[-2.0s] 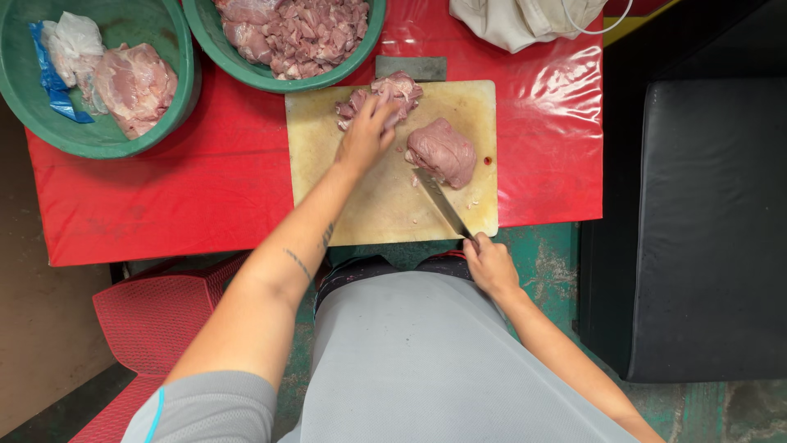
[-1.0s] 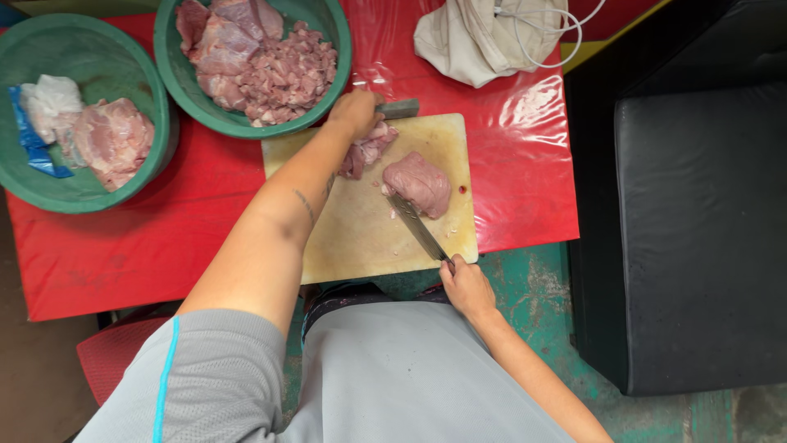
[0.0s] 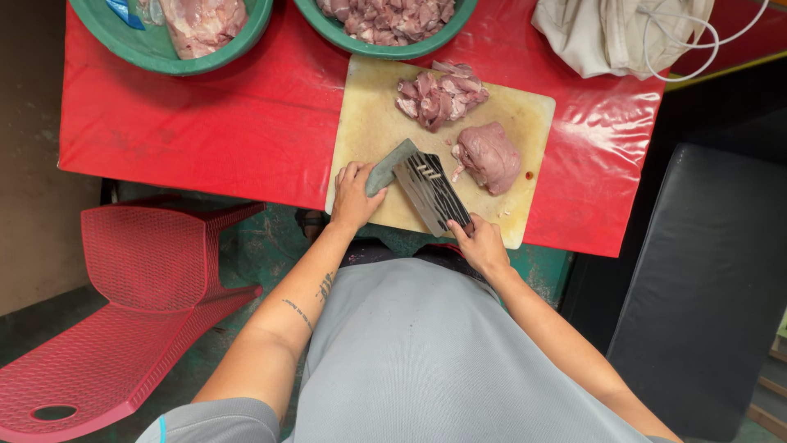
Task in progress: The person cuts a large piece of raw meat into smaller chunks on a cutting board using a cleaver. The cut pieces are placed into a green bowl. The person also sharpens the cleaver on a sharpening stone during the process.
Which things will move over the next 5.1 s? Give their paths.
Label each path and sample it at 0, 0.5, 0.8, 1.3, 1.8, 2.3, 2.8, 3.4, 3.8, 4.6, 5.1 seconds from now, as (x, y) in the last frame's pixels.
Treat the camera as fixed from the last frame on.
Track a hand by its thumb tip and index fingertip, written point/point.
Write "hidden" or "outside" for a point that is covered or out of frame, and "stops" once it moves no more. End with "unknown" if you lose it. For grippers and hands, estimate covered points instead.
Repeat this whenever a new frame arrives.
cleaver with striped blade: (434, 194) (417, 110) (429, 167) (418, 105) (428, 191) (424, 118) (414, 144) (427, 195) (412, 110) (417, 163) (427, 150)
right hand: (449, 223)/(466, 234) (429, 143)/(446, 152) (445, 193)/(465, 198) (429, 136)/(449, 148) (442, 215)/(462, 225) (432, 151)/(451, 159) (429, 171)/(451, 182) (441, 221)/(462, 232) (424, 143)/(446, 156) (432, 189)/(456, 199) (441, 179)/(461, 187)

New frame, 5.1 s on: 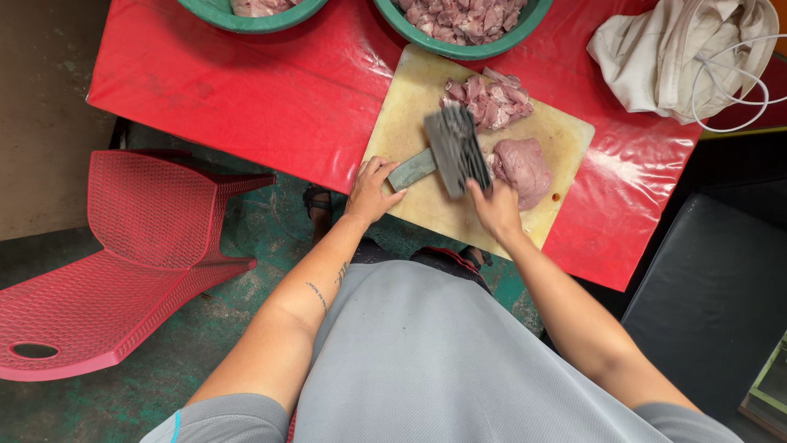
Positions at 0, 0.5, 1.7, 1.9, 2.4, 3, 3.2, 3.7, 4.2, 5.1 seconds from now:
cleaver with striped blade: (459, 151) (458, 119) (460, 131) (452, 201) (471, 110) (477, 188) (469, 193) (473, 187) (445, 190) (395, 143)
gray sharpening stone: (418, 166) (418, 167) (419, 165) (420, 164) (424, 167) (416, 154) (422, 155) (428, 170) (425, 142) (433, 141)
left hand: (403, 192)/(397, 164) (403, 192)/(397, 164) (404, 192)/(399, 164) (404, 192)/(398, 164) (405, 194)/(399, 166) (420, 199)/(409, 185) (398, 167)/(416, 129) (421, 184)/(408, 151) (406, 174)/(392, 148) (399, 177)/(389, 160)
right hand: (468, 182)/(484, 193) (466, 150)/(482, 164) (467, 164)/(483, 178) (465, 225)/(484, 241) (472, 142)/(487, 163) (485, 236)/(494, 228) (478, 246)/(490, 232) (477, 231)/(495, 223) (454, 234)/(469, 209) (410, 191)/(425, 161)

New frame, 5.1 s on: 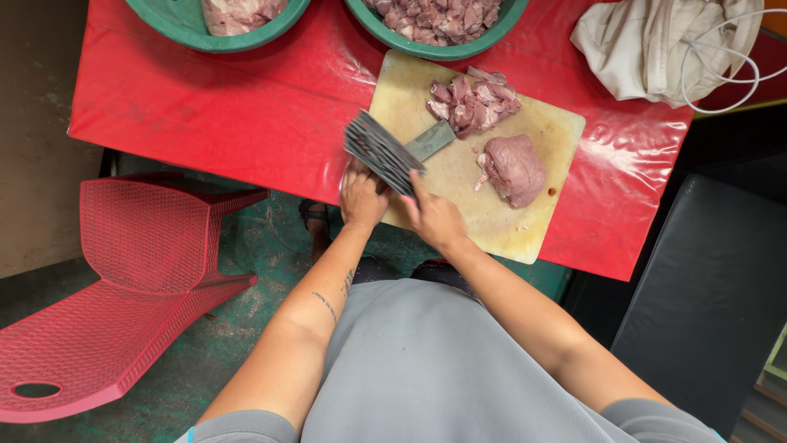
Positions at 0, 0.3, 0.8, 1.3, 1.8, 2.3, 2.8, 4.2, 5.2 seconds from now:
cleaver with striped blade: (385, 154) (443, 181) (373, 152) (421, 175) (401, 165) (386, 160) (436, 182) (365, 153) (568, 245)
gray sharpening stone: (424, 146) (418, 152) (423, 146) (423, 151) (422, 151) (425, 153) (419, 154) (426, 152) (565, 150)
left hand: (392, 186)/(381, 170) (396, 184)/(382, 156) (391, 186)/(381, 169) (394, 190)/(383, 172) (393, 188)/(381, 170) (389, 194)/(382, 175) (396, 189)/(382, 161) (391, 188)/(383, 174) (537, 161)/(548, 127)
right hand: (404, 201)/(416, 170) (455, 226)/(468, 198) (395, 198)/(406, 168) (436, 221)/(451, 190) (419, 211)/(431, 182) (403, 207)/(416, 176) (450, 228)/(463, 199) (385, 200)/(396, 171) (534, 287)/(556, 274)

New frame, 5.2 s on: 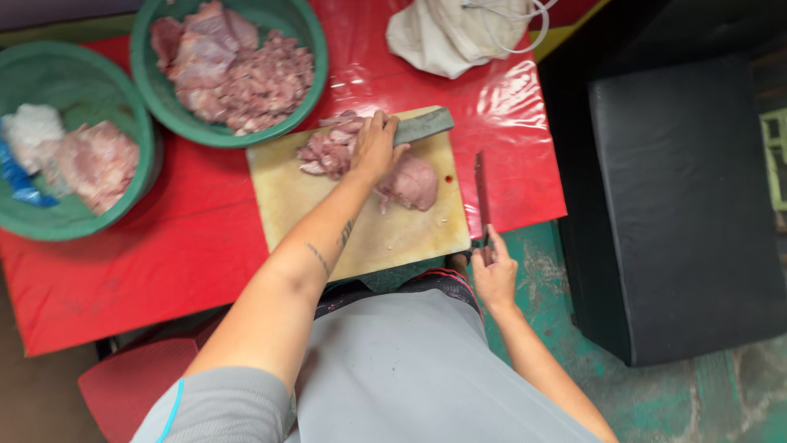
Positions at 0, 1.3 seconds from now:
cleaver with striped blade: (482, 197) (456, 193)
left hand: (407, 147)/(397, 117) (432, 196)/(434, 197)
right hand: (476, 250)/(489, 228) (480, 239)/(484, 250)

